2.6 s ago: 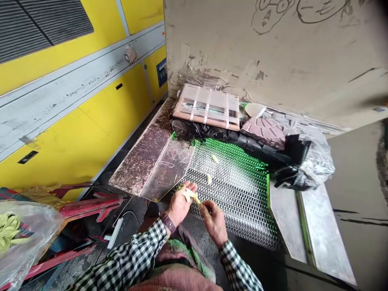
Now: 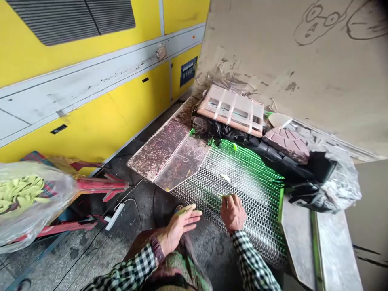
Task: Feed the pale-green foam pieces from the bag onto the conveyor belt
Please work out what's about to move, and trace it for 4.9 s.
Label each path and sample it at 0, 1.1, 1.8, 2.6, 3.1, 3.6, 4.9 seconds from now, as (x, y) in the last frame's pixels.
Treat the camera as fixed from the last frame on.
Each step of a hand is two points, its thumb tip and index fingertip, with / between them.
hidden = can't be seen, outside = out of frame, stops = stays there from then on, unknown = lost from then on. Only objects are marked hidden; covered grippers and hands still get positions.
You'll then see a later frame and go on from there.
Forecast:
pale-green foam piece: hidden hidden (155, 246) (155, 246) (158, 249) (161, 253) (128, 286)
left hand: (191, 208)/(195, 205) outside outside (157, 262)/(157, 262) unknown
right hand: (222, 198)/(219, 199) outside/(157, 290) (203, 285)/(200, 287) (195, 226)/(196, 225) unknown

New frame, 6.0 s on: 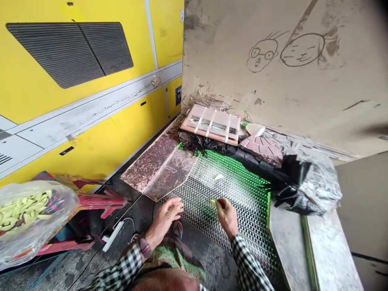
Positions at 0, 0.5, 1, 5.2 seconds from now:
pale-green foam piece: (213, 202) (211, 188) hidden hidden
left hand: (181, 203)/(180, 199) (86, 228)/(90, 227) (5, 220)/(5, 213) unknown
right hand: (215, 200)/(214, 203) (191, 194)/(192, 191) unknown

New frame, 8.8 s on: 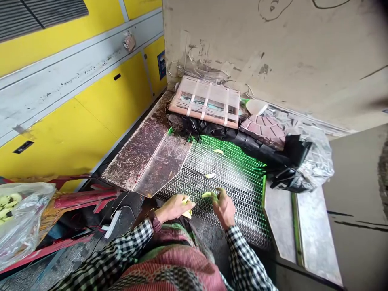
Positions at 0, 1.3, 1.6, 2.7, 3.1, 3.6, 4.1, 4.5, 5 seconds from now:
handful of pale-green foam pieces: (187, 206) (186, 195) (185, 197) (187, 202) (193, 202) (191, 202) (193, 201) (186, 200) (186, 201)
pale-green foam piece: (208, 195) (219, 152) (219, 152) hidden hidden hidden hidden hidden hidden
pale-green foam piece: hidden (206, 196) (210, 183) (210, 183) hidden hidden hidden hidden hidden
pale-green foam piece: hidden hidden (195, 201) (215, 175) (215, 175) (215, 175) hidden hidden hidden
pale-green foam piece: hidden hidden hidden (199, 202) (223, 157) (223, 157) (223, 157) (223, 157) hidden
pale-green foam piece: hidden hidden hidden hidden hidden (211, 198) (214, 187) stops
left hand: (197, 205)/(189, 210) (193, 191)/(190, 195) (194, 193)/(192, 197) (194, 195)/(192, 198) (201, 205)/(201, 198) (196, 194)/(196, 196) (202, 204)/(201, 196) (193, 194)/(193, 197) (195, 196)/(193, 198)
right hand: (212, 190)/(212, 192) (205, 196)/(207, 197) (201, 198)/(201, 201) (210, 201)/(208, 202) (208, 203)/(205, 200) (217, 200)/(212, 198) (200, 205)/(199, 207) (217, 203)/(214, 202) (215, 201)/(212, 197)

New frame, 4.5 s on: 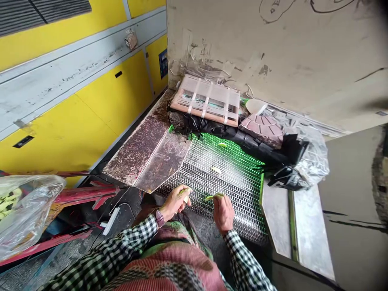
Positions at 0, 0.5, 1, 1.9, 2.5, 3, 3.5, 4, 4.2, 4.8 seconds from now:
handful of pale-green foam pieces: (186, 195) (185, 196) (183, 196) (180, 196) (180, 188) (187, 190) (190, 191) (185, 193) (183, 194) (180, 191)
pale-green foam piece: (210, 197) (214, 193) (214, 171) hidden hidden hidden hidden hidden hidden hidden
pale-green foam piece: hidden hidden hidden (208, 185) (212, 166) (212, 166) hidden hidden hidden hidden
pale-green foam piece: hidden hidden hidden hidden (197, 193) (217, 149) (217, 149) (217, 149) (217, 149) hidden
pale-green foam piece: hidden hidden hidden hidden hidden hidden (209, 186) (214, 164) stops
pale-green foam piece: hidden hidden hidden hidden hidden hidden hidden (198, 188) (206, 184) hidden
left hand: (192, 189)/(192, 193) (194, 191)/(192, 193) (190, 189)/(185, 193) (182, 179)/(187, 183) (182, 182)/(181, 175) (191, 185)/(192, 175) (192, 186)/(191, 177) (189, 187)/(188, 177) (187, 187)/(187, 179) (184, 183)/(185, 178)
right hand: (215, 199)/(212, 198) (213, 197)/(211, 193) (216, 175)/(213, 176) (211, 189)/(208, 188) (200, 193)/(199, 195) (197, 189)/(196, 188) (209, 189)/(208, 186) (201, 186)/(201, 189) (207, 185)/(205, 184) (200, 193)/(198, 193)

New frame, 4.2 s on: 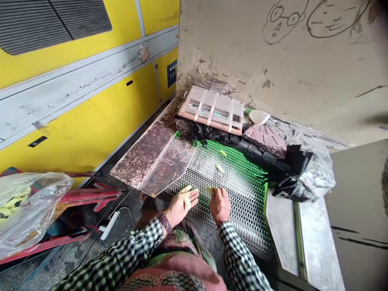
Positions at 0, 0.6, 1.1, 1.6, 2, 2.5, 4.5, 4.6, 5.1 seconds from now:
clear plastic bag of foam pieces: (29, 210) (29, 210) (29, 210) (29, 210) (29, 210) (29, 210) outside outside outside
pale-green foam piece: hidden (198, 196) (206, 186) (209, 162) (209, 162) (209, 162) hidden hidden hidden
pale-green foam piece: hidden hidden hidden (206, 187) (209, 177) (209, 177) hidden hidden hidden
left hand: (191, 193)/(191, 185) (188, 189)/(189, 183) (189, 184)/(191, 183) (194, 193)/(194, 185) (194, 196)/(195, 184) (192, 193)/(191, 182) outside unknown
right hand: (211, 191)/(209, 191) (203, 200)/(201, 200) (202, 198)/(200, 193) (207, 189)/(206, 189) (199, 201)/(196, 197) (207, 190)/(204, 191) (57, 209)/(70, 193) (45, 208)/(60, 186) outside

